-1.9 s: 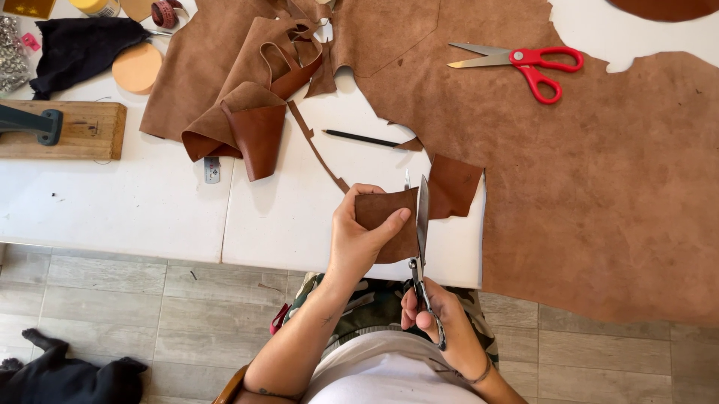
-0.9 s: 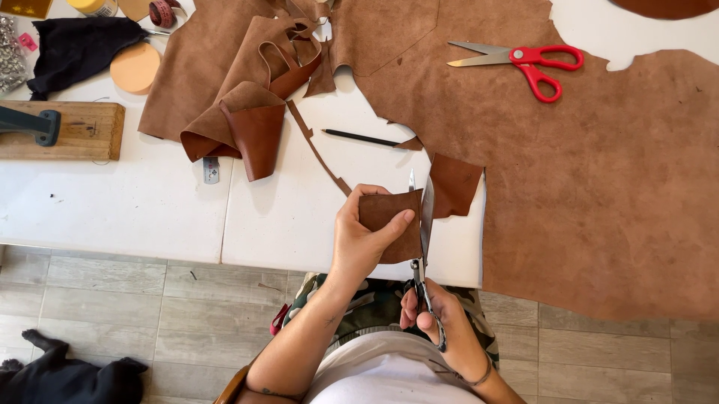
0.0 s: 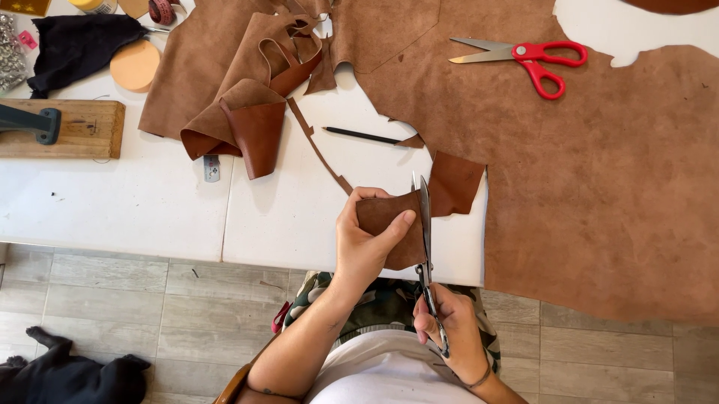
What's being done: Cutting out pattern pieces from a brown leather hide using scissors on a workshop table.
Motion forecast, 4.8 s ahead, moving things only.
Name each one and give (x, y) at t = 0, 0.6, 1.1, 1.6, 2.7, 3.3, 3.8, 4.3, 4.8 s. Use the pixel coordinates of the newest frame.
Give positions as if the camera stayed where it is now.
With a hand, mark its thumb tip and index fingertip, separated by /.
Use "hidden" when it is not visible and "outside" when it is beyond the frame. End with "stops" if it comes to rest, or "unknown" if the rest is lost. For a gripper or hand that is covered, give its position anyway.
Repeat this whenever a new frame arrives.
black-handled steel shears: (425, 269) (426, 263) (430, 261) (431, 259) (560, 177) (545, 175) stops
brown suede rectangle: (394, 228) (399, 235) (400, 241) (401, 244) (371, 154) stops
glossy reddish-brown leather piece: (455, 183) (455, 183) (455, 183) (455, 183) (455, 183) (442, 211) (434, 255) (431, 258) (440, 264)
left hand: (408, 213)/(390, 204) (412, 212)/(396, 211) (417, 217)/(402, 217) (419, 219)/(403, 217) (462, 199)/(421, 167) (418, 194)/(409, 178) (408, 230)/(392, 200) (411, 228)/(402, 202) (416, 238)/(407, 210)
right hand: (418, 315)/(425, 322) (422, 320)/(420, 308) (421, 312)/(424, 303) (414, 301)/(424, 305) (538, 215)/(566, 211) (459, 223)/(451, 221) (456, 264)/(451, 253) (465, 252)/(459, 258) (465, 278)/(474, 268)

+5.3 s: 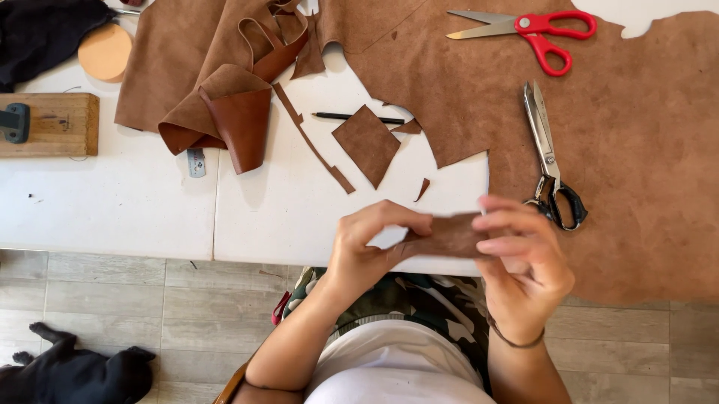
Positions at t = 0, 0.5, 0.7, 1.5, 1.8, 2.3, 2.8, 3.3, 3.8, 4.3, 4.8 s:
glossy reddish-brown leather piece: (448, 236) (430, 232) (435, 242) (425, 202) (426, 202) (428, 206) (438, 225) (431, 225) (426, 220) stops
left hand: (427, 241)/(427, 226) (396, 230)/(401, 238) (405, 212)/(405, 226) (424, 232)/(413, 213) (425, 233)/(413, 213) (426, 234)/(422, 209) (431, 262)/(425, 237) (420, 263)/(417, 239) (416, 252)/(413, 231) stops
right hand: (477, 254)/(485, 248) (467, 240)/(476, 247) (449, 236)/(456, 241) (447, 193)/(447, 189) (446, 193)/(448, 188) (452, 178)/(453, 195) (465, 221)/(475, 234) (455, 212)/(460, 227) (458, 215)/(460, 223) (455, 215)/(460, 213) (474, 207)/(464, 221)

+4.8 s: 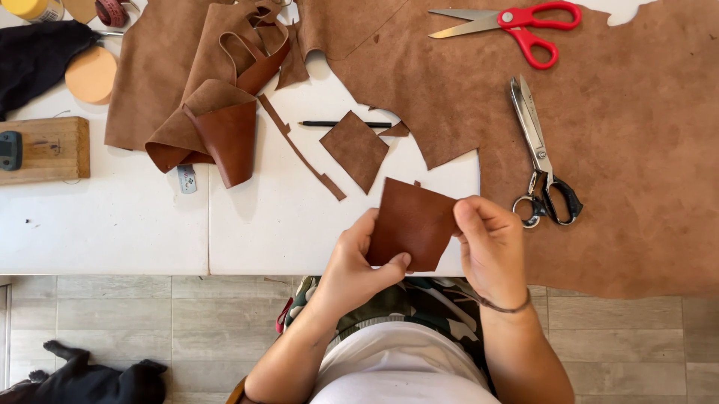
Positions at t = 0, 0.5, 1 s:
glossy reddish-brown leather piece: (412, 224) (423, 250) (419, 250)
left hand: (403, 257)/(402, 233) (407, 284)/(399, 255) (411, 289)/(400, 253)
right hand: (463, 208)/(454, 223) (485, 241)/(467, 231) (474, 228)/(471, 244)

